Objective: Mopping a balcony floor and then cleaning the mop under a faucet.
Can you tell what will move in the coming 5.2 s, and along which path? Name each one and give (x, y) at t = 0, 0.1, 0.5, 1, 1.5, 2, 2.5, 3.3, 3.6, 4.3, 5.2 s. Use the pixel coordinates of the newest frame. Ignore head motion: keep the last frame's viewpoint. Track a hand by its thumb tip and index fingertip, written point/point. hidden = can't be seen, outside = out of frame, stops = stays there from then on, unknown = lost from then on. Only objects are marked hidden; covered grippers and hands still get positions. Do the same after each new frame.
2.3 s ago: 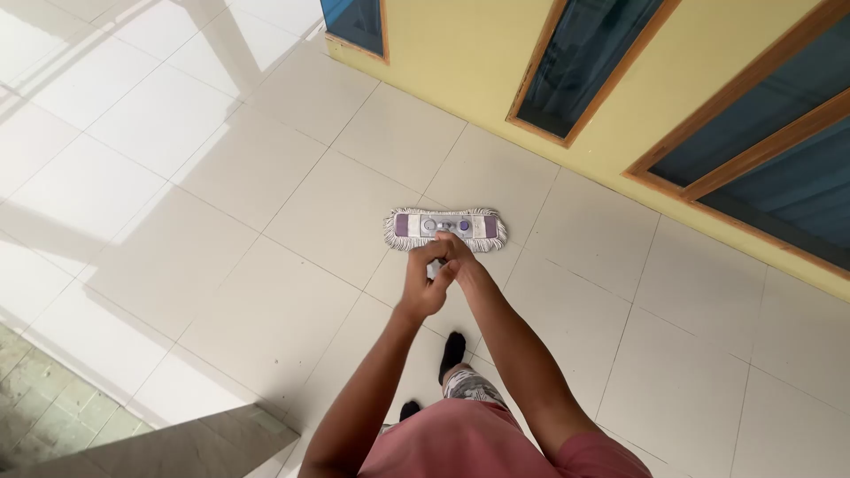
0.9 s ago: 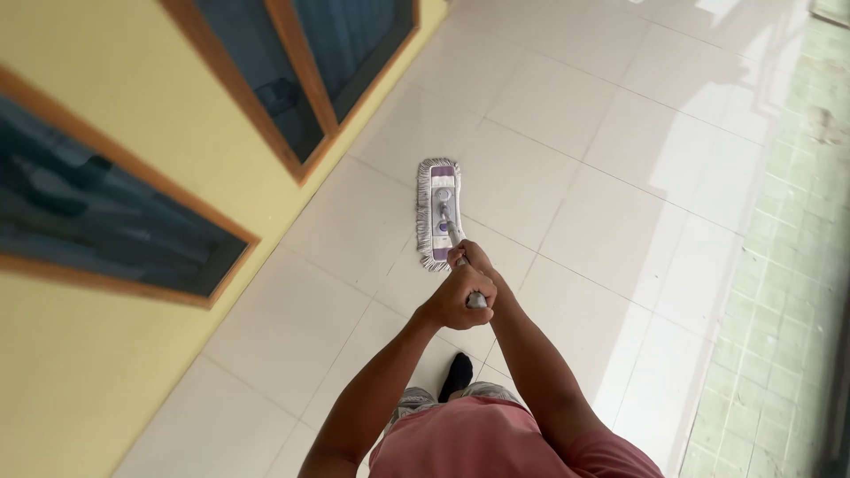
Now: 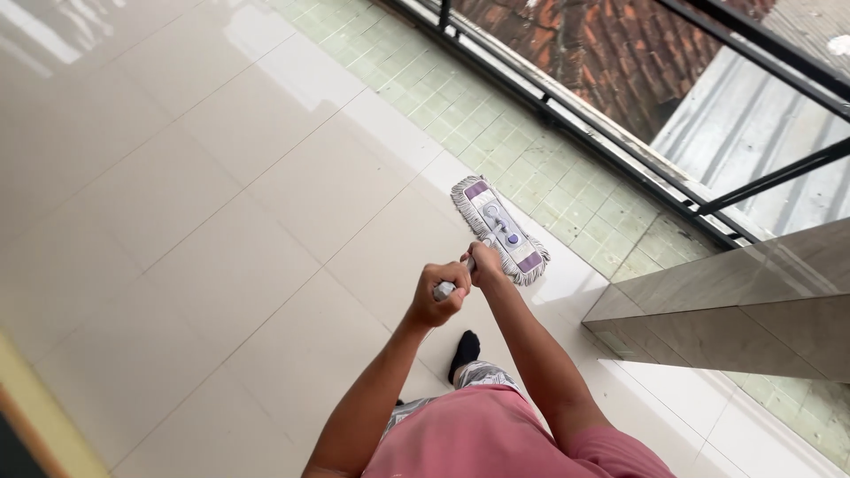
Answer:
purple and white flat dust mop: (498, 232) (534, 188) (624, 131) (678, 158) (713, 174) (792, 288) hidden hidden hidden hidden hidden
left hand: (460, 293)/(455, 297) (523, 253)/(511, 256) (688, 123)/(663, 132) outside outside outside outside outside unknown
right hand: (469, 245)/(471, 247) (510, 221)/(513, 223) (621, 137)/(608, 135) (799, 186)/(780, 179) outside outside outside outside unknown

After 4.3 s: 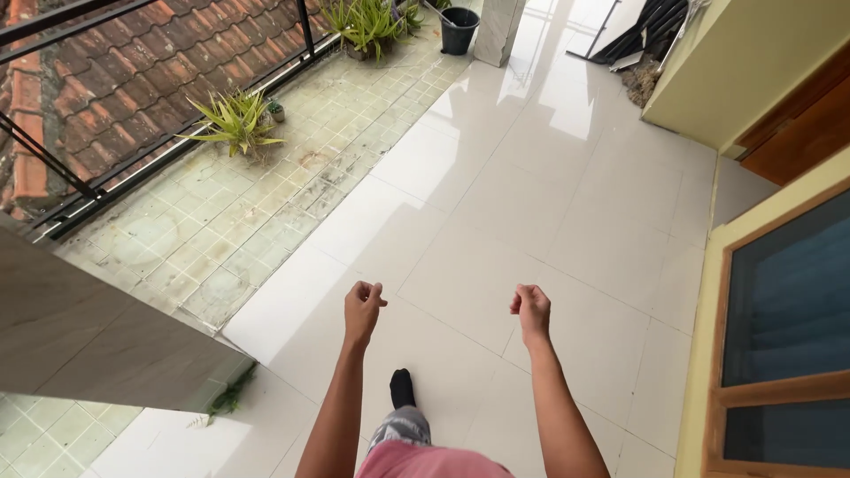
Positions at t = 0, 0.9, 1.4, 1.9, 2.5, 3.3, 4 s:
left hand: (379, 283)/(377, 296) outside outside outside outside (444, 20)/(443, 25) (450, 22)/(449, 25)
right hand: (521, 285)/(518, 292) outside outside outside outside outside (472, 37)/(477, 38)

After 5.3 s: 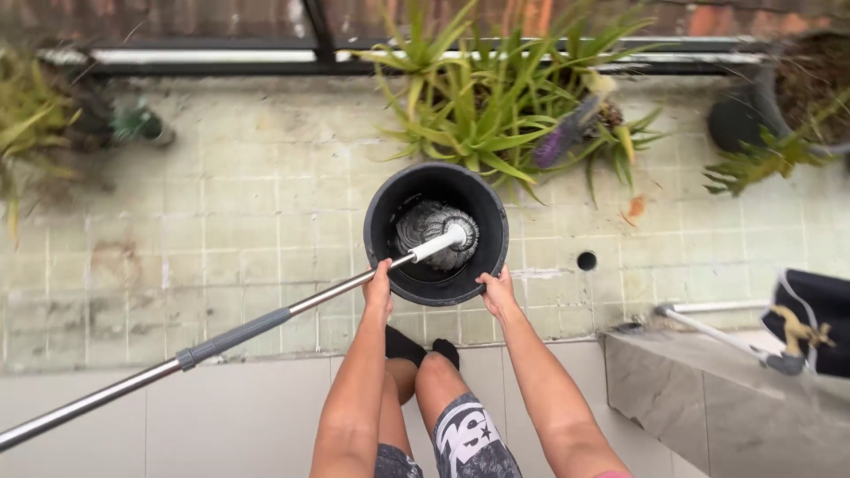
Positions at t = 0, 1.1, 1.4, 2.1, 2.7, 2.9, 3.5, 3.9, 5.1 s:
black plastic bucket: (436, 234) (335, 237) (328, 232) outside hidden hidden hidden hidden hidden
round string mop with steel handle: (259, 325) (199, 371) (186, 372) outside outside hidden hidden hidden hidden
left hand: (389, 256)/(387, 258) (294, 271)/(296, 272) (291, 268)/(288, 278) outside outside outside unknown
right hand: (478, 277)/(488, 254) (377, 261)/(381, 244) (382, 236)/(397, 221) outside outside outside unknown

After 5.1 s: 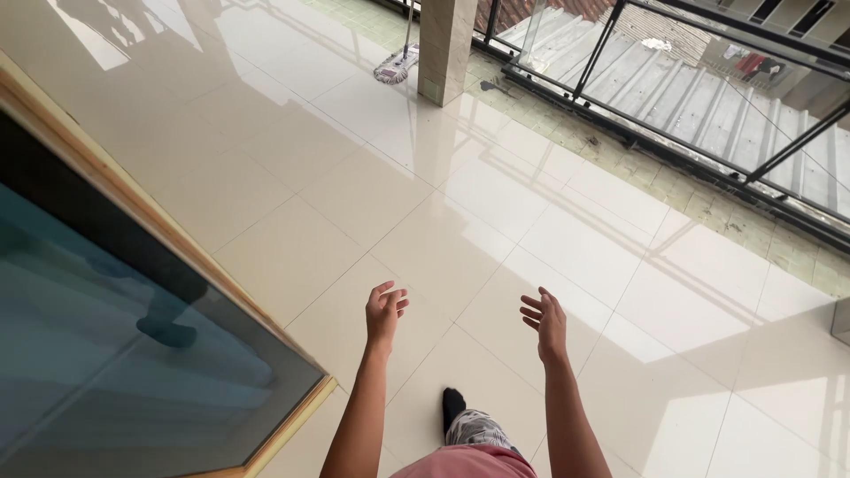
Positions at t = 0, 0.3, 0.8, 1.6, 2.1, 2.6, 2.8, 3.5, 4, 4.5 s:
purple and white flat dust mop: (397, 62) (397, 62) (397, 62) (397, 62) outside outside outside outside outside outside
left hand: (400, 293)/(397, 283) (381, 163)/(376, 162) (365, 28)/(360, 34) outside outside outside outside outside outside outside
right hand: (549, 295)/(541, 286) (463, 142)/(462, 140) (434, 37)/(439, 42) outside outside outside outside outside outside outside

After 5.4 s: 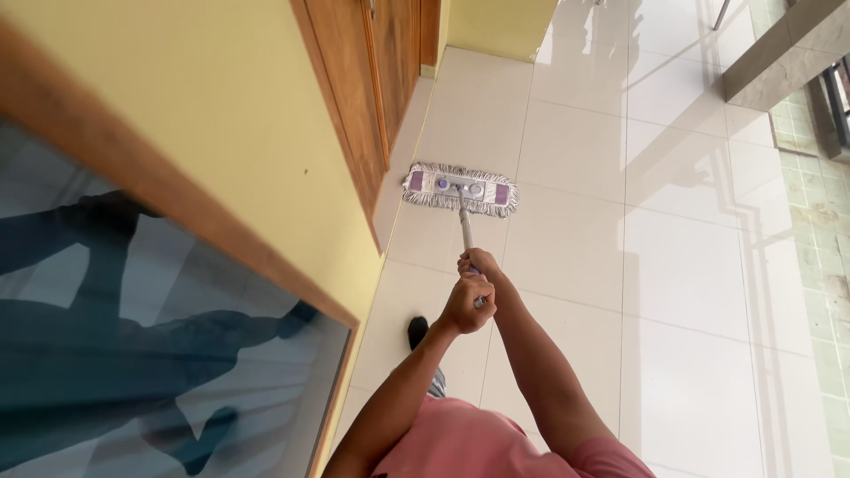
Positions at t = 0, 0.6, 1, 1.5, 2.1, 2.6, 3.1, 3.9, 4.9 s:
purple and white flat dust mop: (460, 191) (498, 129) (538, 108) (618, 115) (713, 405) outside outside hidden hidden
left hand: (491, 304)/(484, 307) (518, 210)/(512, 210) (539, 189)/(532, 185) (552, 127)/(553, 126) (654, 328)/(655, 335) outside outside outside unknown
right hand: (461, 254)/(469, 256) (492, 188)/(502, 193) (528, 172)/(531, 174) (590, 167)/(581, 171) (678, 417)/(675, 398) outside outside outside outside

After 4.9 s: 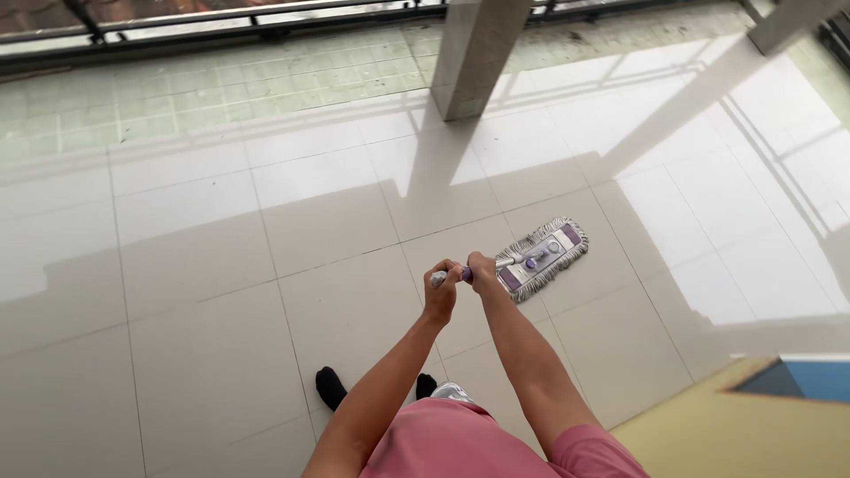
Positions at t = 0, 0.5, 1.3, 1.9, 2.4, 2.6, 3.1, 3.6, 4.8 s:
purple and white flat dust mop: (535, 260) (353, 291) outside outside outside outside outside outside outside
left hand: (461, 266)/(457, 278) (167, 350)/(182, 369) outside outside outside outside outside outside outside
right hand: (471, 258)/(469, 261) (252, 319)/(265, 323) outside outside outside outside outside outside (36, 226)/(19, 233)

